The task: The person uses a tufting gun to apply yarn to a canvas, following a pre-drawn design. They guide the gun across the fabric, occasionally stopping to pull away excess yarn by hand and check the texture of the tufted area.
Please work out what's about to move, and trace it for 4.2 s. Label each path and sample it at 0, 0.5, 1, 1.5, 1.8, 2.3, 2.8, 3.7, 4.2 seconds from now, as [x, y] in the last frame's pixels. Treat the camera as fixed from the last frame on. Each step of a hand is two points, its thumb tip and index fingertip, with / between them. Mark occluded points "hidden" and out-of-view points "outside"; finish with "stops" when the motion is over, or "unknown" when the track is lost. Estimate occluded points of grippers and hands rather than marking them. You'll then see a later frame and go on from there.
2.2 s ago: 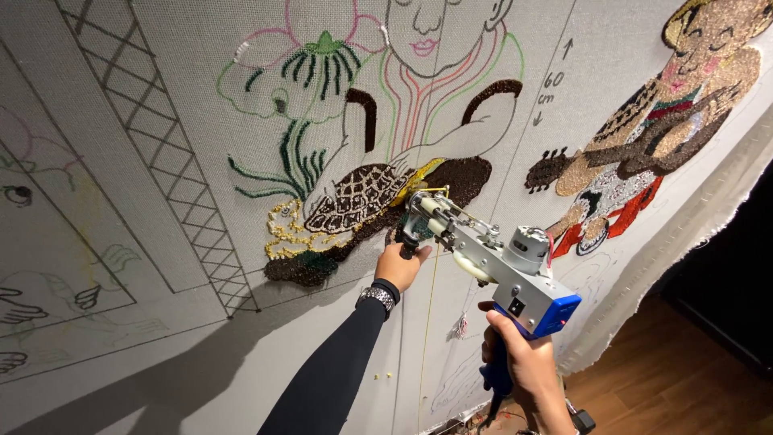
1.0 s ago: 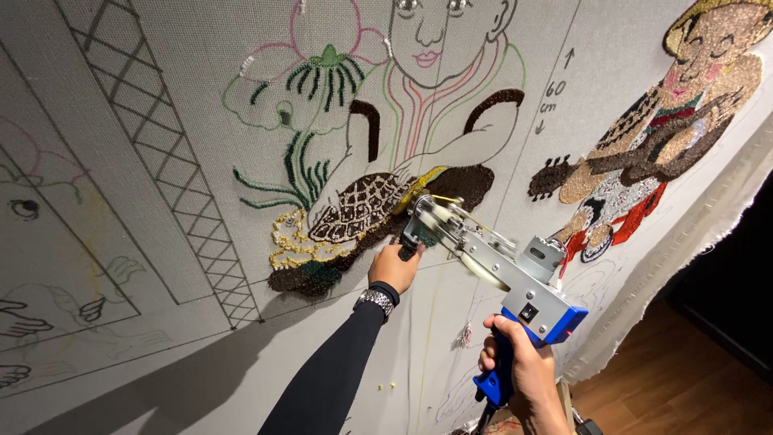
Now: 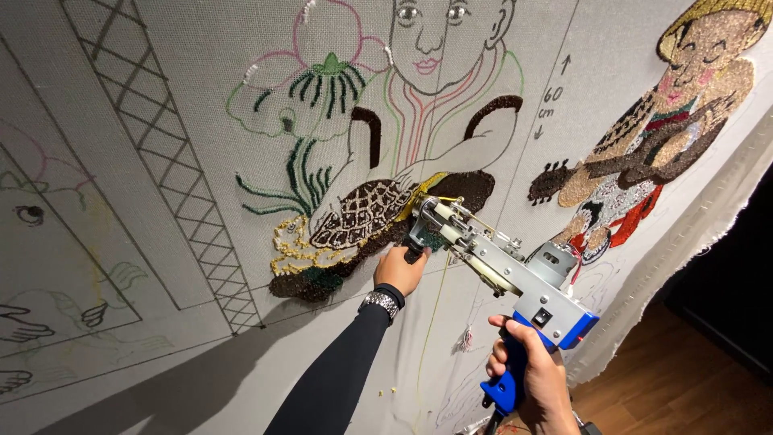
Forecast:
silver and blue tufting gun: [517, 283] [566, 300] [578, 303] [562, 300] [556, 297] [549, 291] [523, 282] [514, 279] [518, 278]
left hand: [429, 250]/[416, 267] [479, 280]/[474, 264] [485, 272]/[488, 276] [478, 278]/[476, 281] [472, 283]/[472, 288] [470, 281]/[466, 287] [455, 262]/[448, 270] [440, 248]/[432, 261] [440, 247]/[431, 259]
right hand: [513, 324]/[493, 323] [578, 354]/[542, 346] [588, 360]/[551, 349] [572, 355]/[538, 346] [566, 351]/[534, 343] [558, 343]/[527, 337] [516, 327]/[504, 321] [509, 319]/[497, 326] [512, 319]/[499, 326]

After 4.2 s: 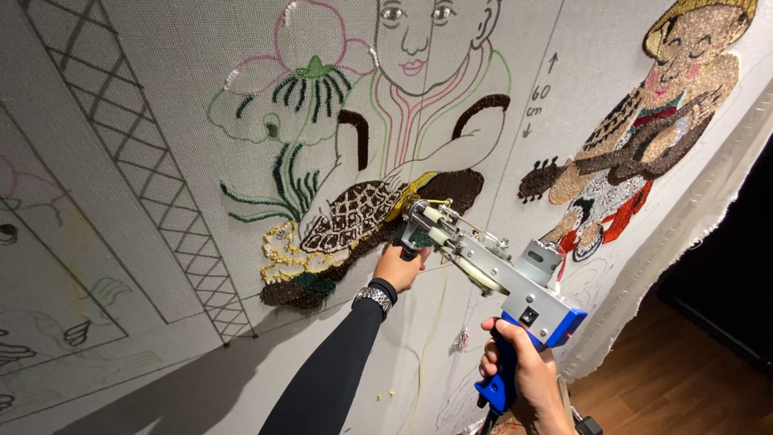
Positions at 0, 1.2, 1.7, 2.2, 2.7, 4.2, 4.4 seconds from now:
silver and blue tufting gun: [507, 282] [511, 286] [552, 291] [563, 299] [540, 300] [560, 316] [544, 305]
left hand: [429, 251]/[421, 264] [431, 247]/[422, 265] [467, 270]/[459, 254] [476, 273]/[473, 266] [458, 281]/[456, 280] [461, 290]/[467, 288] [455, 281]/[456, 285]
right hand: [502, 324]/[489, 332] [505, 327]/[489, 332] [566, 346]/[529, 338] [580, 353]/[540, 345] [554, 350]/[519, 346] [579, 369]/[540, 360] [562, 356]/[526, 350]

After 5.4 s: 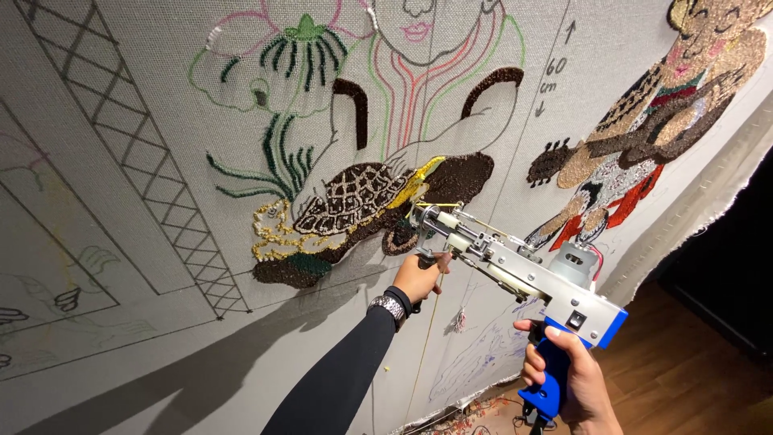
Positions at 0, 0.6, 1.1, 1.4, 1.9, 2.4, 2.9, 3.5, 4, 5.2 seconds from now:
silver and blue tufting gun: [536, 283] [499, 265] [501, 266] [496, 267] [501, 265] [503, 264] [545, 277] [568, 290] [563, 291] [546, 286]
left hand: [451, 256]/[449, 261] [433, 242]/[432, 246] [429, 238]/[424, 245] [429, 236]/[426, 245] [430, 232]/[424, 239] [429, 229]/[422, 242] [461, 255]/[458, 250] [447, 230]/[444, 229] [418, 211]/[422, 211] [464, 272]/[456, 278]
right hand: [552, 331]/[517, 326] [500, 320]/[492, 313] [499, 312]/[485, 313] [496, 315]/[487, 317] [499, 313]/[487, 316] [501, 310]/[485, 311] [558, 327]/[524, 322] [586, 342]/[544, 334] [579, 341]/[540, 334] [563, 337]/[525, 333]

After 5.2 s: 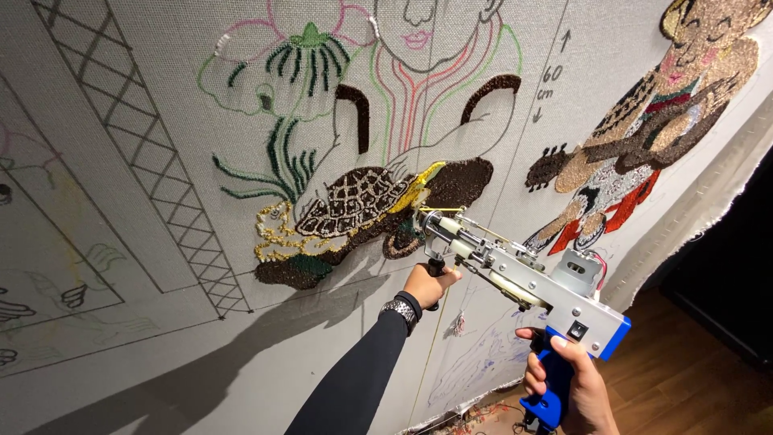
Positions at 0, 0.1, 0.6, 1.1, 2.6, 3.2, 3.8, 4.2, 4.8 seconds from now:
silver and blue tufting gun: [540, 289] [540, 289] [533, 285] [504, 271] [495, 265] [500, 266] [542, 283] [558, 295] [538, 288]
left hand: [460, 275]/[452, 281] [459, 275]/[450, 282] [459, 270]/[448, 278] [443, 254]/[440, 253] [421, 235]/[410, 250] [422, 234]/[411, 246] [455, 261]/[453, 245] [469, 267]/[468, 271] [455, 269]/[455, 272]
right hand: [556, 339]/[519, 335] [557, 339]/[519, 334] [548, 335]/[513, 331] [505, 321]/[494, 317] [492, 310]/[478, 318] [497, 309]/[483, 318] [559, 334]/[520, 331] [578, 347]/[535, 341] [554, 341]/[516, 338]

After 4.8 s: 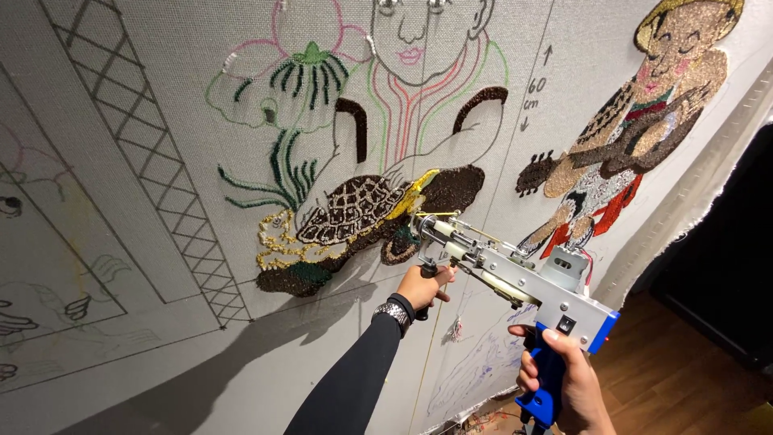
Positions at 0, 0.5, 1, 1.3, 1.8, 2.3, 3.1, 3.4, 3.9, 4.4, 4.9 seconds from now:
silver and blue tufting gun: [533, 285] [518, 277] [486, 271] [489, 269] [492, 267] [499, 270] [557, 286] [540, 285] [535, 283] [554, 295] [555, 294]
left hand: [453, 270]/[453, 274] [446, 266]/[445, 266] [419, 248]/[419, 251] [422, 244]/[419, 250] [424, 240]/[424, 245] [428, 240]/[428, 245] [473, 263]/[469, 269] [459, 266]/[459, 264] [457, 265]/[457, 267] [449, 277]/[450, 254] [415, 208]/[422, 209]
right hand: [549, 333]/[513, 333] [531, 326]/[501, 324] [484, 314]/[469, 316] [489, 311]/[476, 316] [493, 307]/[482, 316] [502, 311]/[483, 320] [578, 331]/[535, 328] [558, 328]/[521, 330] [551, 325]/[514, 327] [574, 341]/[534, 335] [577, 342]/[536, 333]

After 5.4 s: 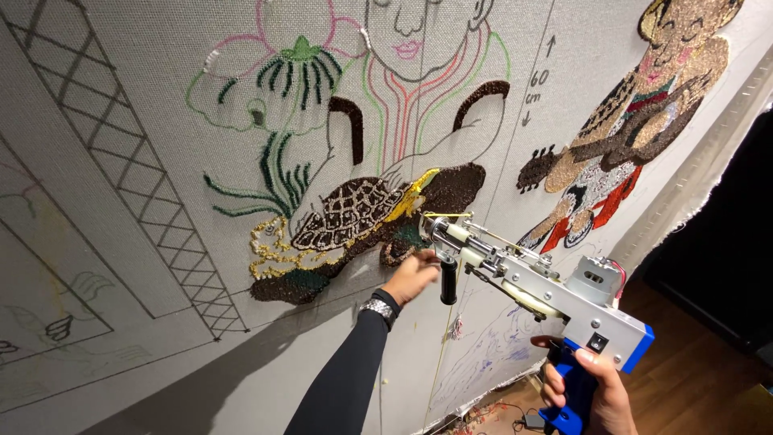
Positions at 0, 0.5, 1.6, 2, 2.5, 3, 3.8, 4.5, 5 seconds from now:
silver and blue tufting gun: [558, 301] [551, 299] [543, 294] [524, 286] [495, 276] [499, 277] [503, 275] stops
left hand: [436, 264]/[437, 258] [463, 273]/[464, 279] [457, 271]/[456, 275] [451, 265]/[447, 276] [422, 250]/[412, 269] [423, 249]/[417, 261] [422, 244]/[421, 249] [425, 245]/[422, 249] [429, 239]/[420, 254]
right hand: [582, 350]/[537, 342] [574, 348]/[533, 342] [565, 342]/[523, 340] [538, 337]/[512, 334] [498, 329]/[490, 333] [504, 327]/[489, 335] [509, 323]/[498, 319] [516, 326]/[508, 320] [515, 321]/[501, 320]

